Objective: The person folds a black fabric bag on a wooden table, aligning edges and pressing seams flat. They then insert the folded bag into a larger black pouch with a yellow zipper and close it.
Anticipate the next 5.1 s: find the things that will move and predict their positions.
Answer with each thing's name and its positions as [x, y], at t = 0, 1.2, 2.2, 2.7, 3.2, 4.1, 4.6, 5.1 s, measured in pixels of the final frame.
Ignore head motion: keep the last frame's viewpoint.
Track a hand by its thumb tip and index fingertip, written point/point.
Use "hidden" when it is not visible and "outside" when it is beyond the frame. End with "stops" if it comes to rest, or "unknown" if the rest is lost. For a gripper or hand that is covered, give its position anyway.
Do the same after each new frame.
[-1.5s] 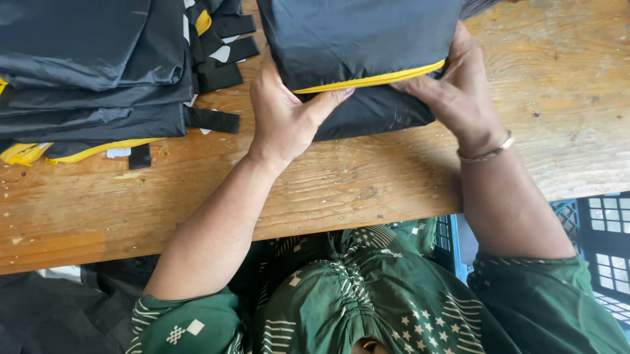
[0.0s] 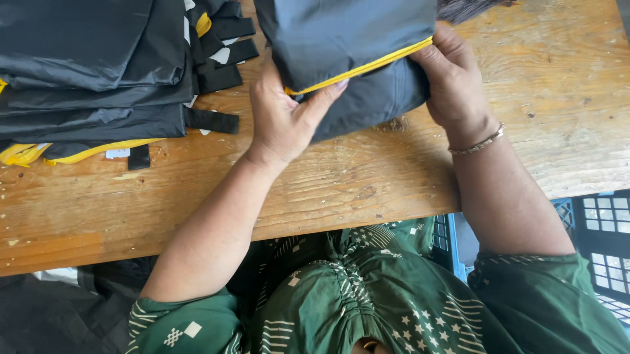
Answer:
black pouch with yellow zipper: [346, 35] [348, 23] [349, 44] [348, 37] [340, 37] [328, 17] [323, 20] outside
folded black fabric bag: [368, 96] [359, 94] [332, 128] [360, 109] [358, 114] [326, 117] [327, 114] [366, 103]
left hand: [343, 81]/[317, 57] [332, 81]/[305, 40] [314, 70]/[297, 27] [361, 134]/[326, 64] [353, 127]/[324, 96] [388, 145]/[393, 89] [388, 137]/[386, 73] [410, 121]/[403, 68]
right hand: [406, 46]/[396, 29] [407, 41]/[393, 44] [354, 105]/[356, 75] [377, 150]/[389, 63] [369, 125]/[383, 92] [402, 106]/[388, 74] [392, 101]/[394, 104] [434, 72]/[413, 76]

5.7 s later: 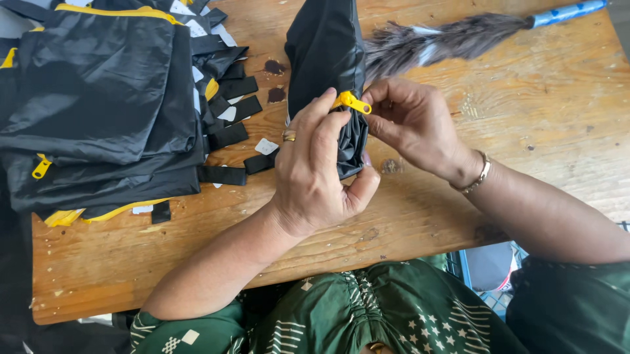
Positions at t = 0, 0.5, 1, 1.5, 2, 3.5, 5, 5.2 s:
black pouch with yellow zipper: [327, 54] [320, 51] [334, 50] [370, 48] [367, 57] [331, 47] [321, 40] [323, 39]
folded black fabric bag: [346, 146] [347, 140] [341, 145] [332, 139] [353, 145] [316, 117] [306, 111] [310, 110]
left hand: [362, 155]/[345, 114] [364, 147]/[349, 102] [333, 140]/[337, 113] [351, 135]/[325, 113] [367, 143]/[358, 126] [286, 79]/[257, 77] [257, 66]/[233, 44] [253, 71]/[231, 51]
right hand: [358, 121]/[362, 111] [353, 118]/[352, 112] [354, 140]/[364, 142] [363, 120]/[366, 119] [367, 135]/[372, 98] [351, 128]/[365, 105] [344, 160]/[418, 39] [341, 159]/[403, 44]

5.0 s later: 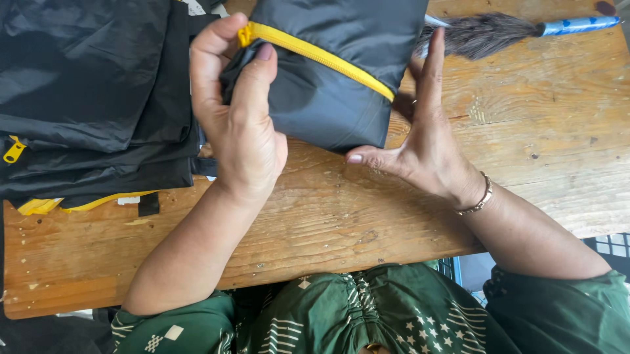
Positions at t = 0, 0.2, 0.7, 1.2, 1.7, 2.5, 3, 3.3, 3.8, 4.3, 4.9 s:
black pouch with yellow zipper: [340, 29] [342, 29] [380, 25] [346, 28] [368, 31] [354, 46] [344, 53] [349, 58] [351, 65] [339, 61] [349, 56]
folded black fabric bag: [317, 106] [322, 106] [382, 103] [372, 102] [383, 98] [370, 126] [365, 139] [367, 143] [370, 158] [333, 160] [359, 119]
left hand: [267, 54]/[242, 27] [262, 59]/[238, 35] [330, 95]/[286, 40] [358, 135]/[331, 33] [364, 114]/[348, 62] [373, 159]/[347, 75] [391, 160]/[365, 114] [386, 163]/[373, 130] [393, 156]/[357, 137] [323, 140]/[214, 113] [338, 125]/[313, 129]
right hand: [351, 160]/[442, 36] [350, 160]/[426, 41] [432, 131]/[462, 53] [403, 134]/[405, 56] [410, 114]/[438, 63] [384, 157]/[392, 79] [402, 111]/[405, 116] [412, 104]/[415, 116] [412, 153]/[410, 157] [365, 207]/[423, 54] [390, 138]/[373, 88]

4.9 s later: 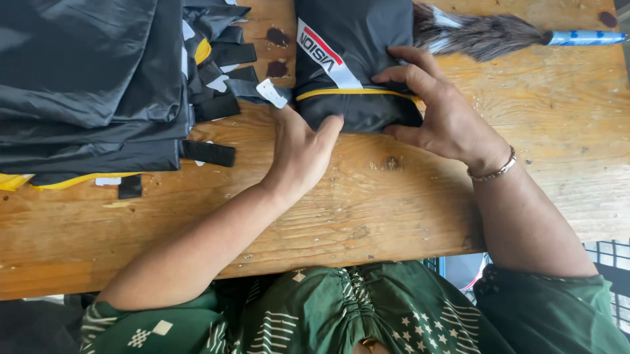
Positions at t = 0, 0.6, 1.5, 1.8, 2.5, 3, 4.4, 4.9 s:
black pouch with yellow zipper: [354, 44] [352, 51] [345, 51] [345, 59] [321, 60] [313, 54] [304, 66] [303, 66]
folded black fabric bag: [359, 112] [362, 122] [356, 131] [351, 135] [368, 130] [361, 127] [341, 148] [340, 148]
left hand: [337, 117]/[310, 119] [337, 106]/[322, 106] [338, 106]/[326, 113] [337, 115]/[329, 116] [350, 144]/[329, 121] [377, 158]/[366, 86] [375, 165]/[343, 112] [381, 163]/[341, 112]
right hand: [389, 134]/[377, 81] [381, 139]/[389, 88] [357, 154]/[373, 96] [347, 148]/[361, 94] [380, 151]/[392, 79] [397, 136]/[397, 119] [378, 129]/[376, 123] [381, 131]/[376, 130]

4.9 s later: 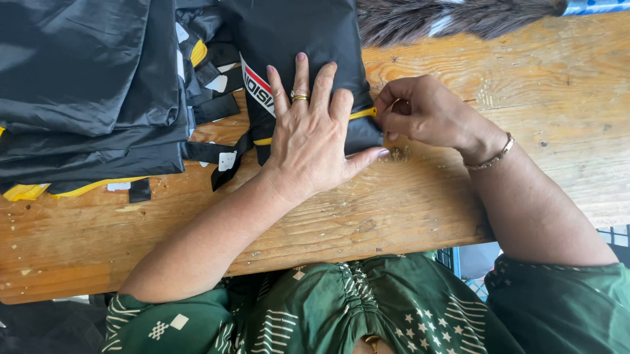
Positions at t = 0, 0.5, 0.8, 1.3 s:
folded black fabric bag: [340, 141] [338, 141] [337, 142] [294, 134]
left hand: [383, 153]/[339, 103] [376, 155]/[339, 106] [362, 151]/[335, 105] [338, 115]/[329, 101]
right hand: [383, 121]/[378, 119] [376, 117]/[377, 120] [374, 113]/[383, 115] [369, 119]/[378, 123]

